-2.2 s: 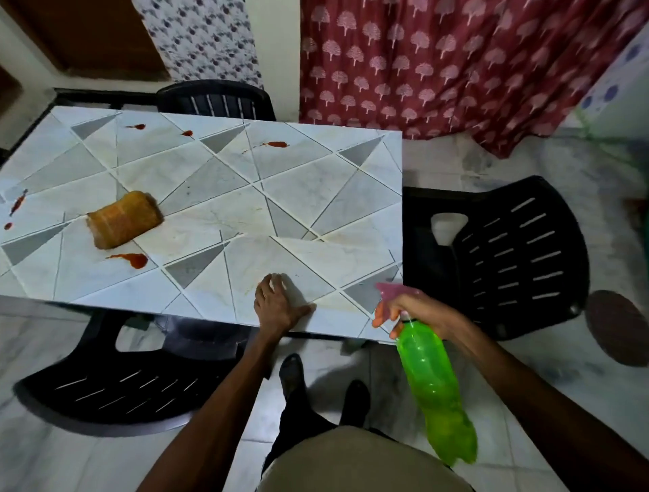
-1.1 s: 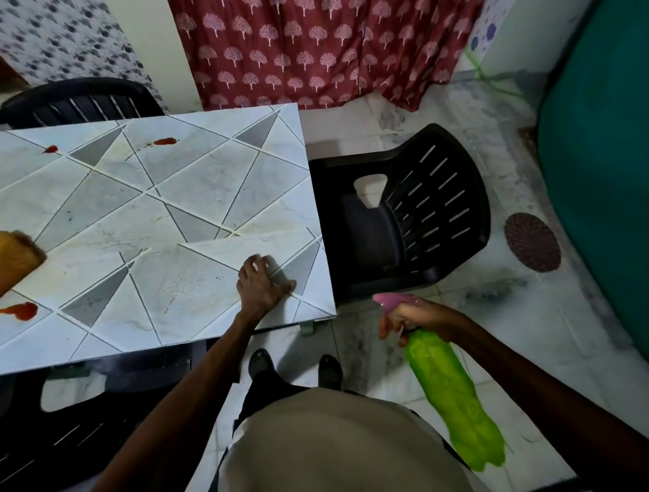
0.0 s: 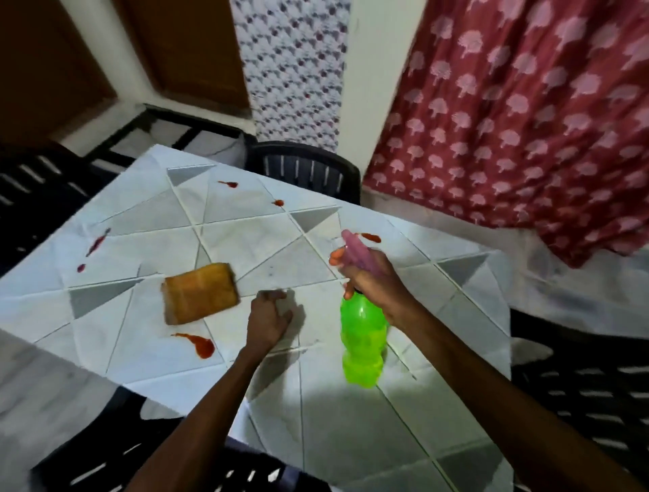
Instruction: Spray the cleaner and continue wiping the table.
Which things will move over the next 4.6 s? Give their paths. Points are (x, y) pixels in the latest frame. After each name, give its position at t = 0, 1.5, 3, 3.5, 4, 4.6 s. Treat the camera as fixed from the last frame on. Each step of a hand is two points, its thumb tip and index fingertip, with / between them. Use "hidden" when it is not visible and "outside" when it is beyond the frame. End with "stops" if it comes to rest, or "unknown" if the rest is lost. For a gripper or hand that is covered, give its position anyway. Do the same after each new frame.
green spray bottle with pink nozzle: (363, 323) (242, 217) stops
folded orange cloth: (200, 293) (217, 291) (497, 286) (485, 268) (484, 292) (481, 314)
left hand: (291, 311)/(285, 307) (228, 286)/(210, 282) (493, 269)/(485, 255) (457, 261)/(452, 242) (452, 258)/(453, 241) (443, 259)/(442, 249)
right hand: (340, 267)/(338, 234) (270, 283)/(275, 270) (509, 283)/(513, 285) (474, 264)/(492, 251) (475, 296)/(492, 276) (474, 323)/(485, 298)

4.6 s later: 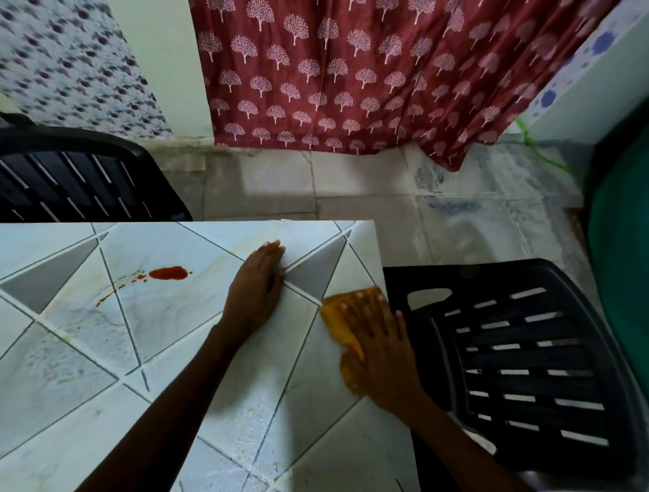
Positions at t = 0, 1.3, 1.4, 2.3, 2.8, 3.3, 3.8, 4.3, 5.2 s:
folded orange cloth: (353, 327) (303, 241) (253, 243) (326, 305) (233, 341) (157, 316) (100, 304) (64, 287) (65, 269)
left hand: (280, 270)/(280, 249) (214, 323)/(202, 293) (209, 327)/(195, 297) (198, 342)/(177, 305) (149, 334)/(136, 312) (83, 350)/(90, 323) (49, 369)/(52, 340) (3, 393)/(11, 356) outside
right hand: (346, 347)/(351, 305) (281, 249)/(303, 217) (239, 258)/(250, 222) (321, 332)/(320, 292) (230, 373)/(223, 324) (157, 344)/(147, 300) (96, 328)/(91, 289) (52, 308)/(54, 264) (54, 287)/(58, 244)

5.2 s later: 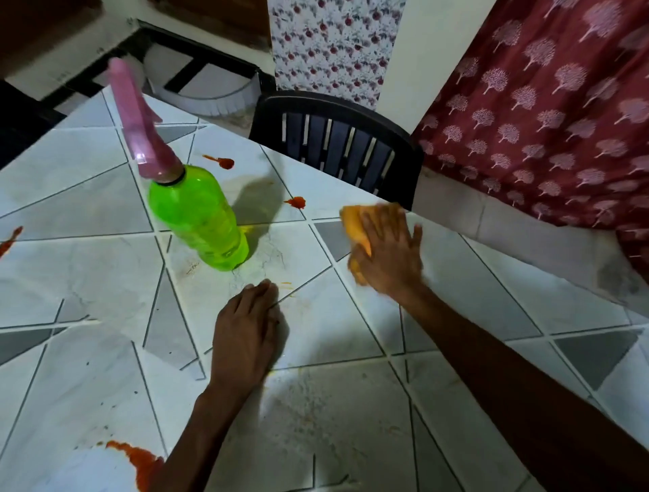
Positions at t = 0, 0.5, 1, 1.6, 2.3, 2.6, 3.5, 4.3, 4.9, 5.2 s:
folded orange cloth: (367, 235) (373, 274) (409, 320) (498, 333) (578, 347) (564, 419) outside (638, 484) outside (532, 415)
left hand: (274, 313)/(275, 292) (272, 314)/(266, 289) (325, 313)/(320, 285) (416, 347)/(411, 308) (430, 358)/(416, 326) (512, 383)/(495, 342) (573, 455)/(538, 388) (552, 463)/(529, 404) (510, 488)/(500, 433) (459, 459)/(450, 410)
right hand: (357, 247)/(368, 211) (368, 298)/(372, 257) (401, 347)/(405, 303) (476, 349)/(510, 311) (550, 356)/(587, 328) (544, 440)/(567, 393) outside outside/(646, 457) outside (508, 431)/(535, 389)

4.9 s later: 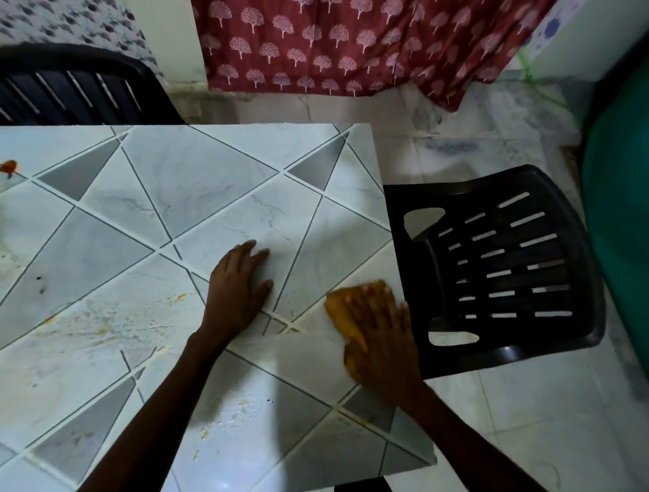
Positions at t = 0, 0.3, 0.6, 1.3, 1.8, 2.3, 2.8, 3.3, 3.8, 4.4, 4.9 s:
folded orange cloth: (357, 317) (278, 230) (322, 326) (364, 293) (290, 303) (236, 229) (249, 216) (231, 236) (190, 310) (129, 316) (54, 345)
left hand: (271, 282)/(264, 254) (230, 286)/(220, 260) (197, 285)/(193, 261) (198, 288)/(193, 260) (211, 270)/(202, 247) (186, 282)/(181, 264) (144, 313)/(141, 287) (90, 322)/(84, 301) (26, 333)/(21, 311) (6, 347)/outside outside
right hand: (352, 339)/(358, 294) (265, 249)/(274, 211) (321, 350)/(321, 306) (350, 307)/(368, 269) (293, 329)/(285, 288) (227, 256)/(227, 215) (231, 235)/(244, 199) (224, 252)/(230, 212) (214, 331)/(175, 299) (156, 334)/(112, 317) (74, 368)/(34, 340)

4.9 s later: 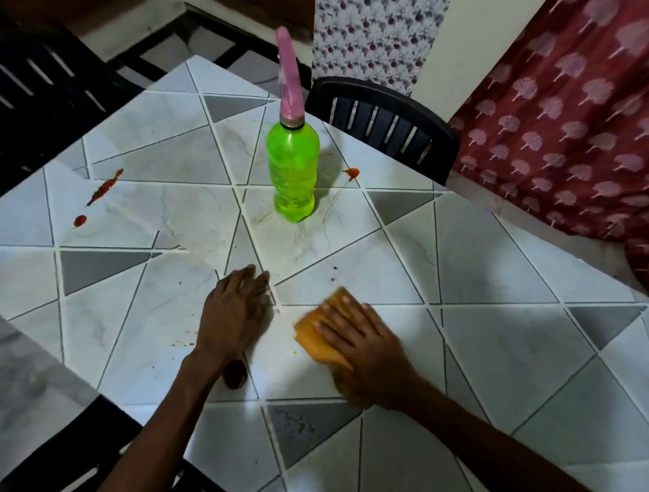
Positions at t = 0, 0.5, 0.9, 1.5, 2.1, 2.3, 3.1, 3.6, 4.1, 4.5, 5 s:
folded orange cloth: (329, 333) (303, 336) (304, 320) (401, 388) outside (591, 431) (625, 471) outside outside outside outside
left hand: (262, 302)/(264, 281) (242, 303)/(259, 275) (249, 303)/(260, 277) (325, 379)/(329, 344) (456, 460)/(462, 423) (503, 491)/(494, 445) outside/(508, 453) outside outside outside outside
right hand: (330, 361)/(319, 319) (303, 369)/(293, 324) (303, 345)/(296, 299) (398, 420)/(396, 368) outside/(596, 488) (571, 446)/(588, 407) (609, 480)/(630, 444) outside outside outside outside

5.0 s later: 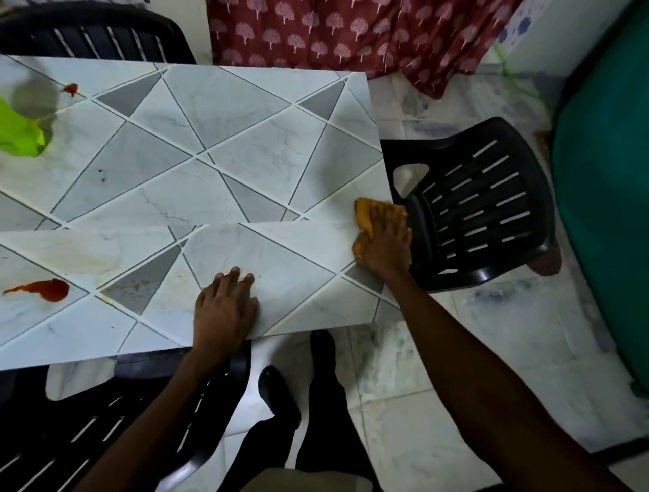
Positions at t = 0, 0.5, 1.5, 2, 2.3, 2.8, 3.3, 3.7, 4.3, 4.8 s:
folded orange cloth: (377, 225) (366, 267) (239, 256) (266, 257) (226, 321) (136, 246) (160, 208) (231, 283) (159, 329) (133, 188)
left hand: (253, 301)/(248, 282) (255, 297)/(246, 280) (191, 327)/(184, 303) (149, 346)/(147, 319) (144, 350)/(138, 318) (123, 343)/(75, 315) (109, 335)/(64, 322) (102, 354)/(65, 323) (15, 358)/(9, 340) (28, 347)/(15, 327)
right hand: (364, 236)/(381, 211) (362, 281)/(365, 251) (236, 276)/(227, 244) (247, 274)/(263, 242) (229, 345)/(222, 311) (136, 272)/(125, 237) (149, 229)/(151, 197) (238, 308)/(228, 271) (151, 352)/(161, 315) (115, 203)/(131, 172)

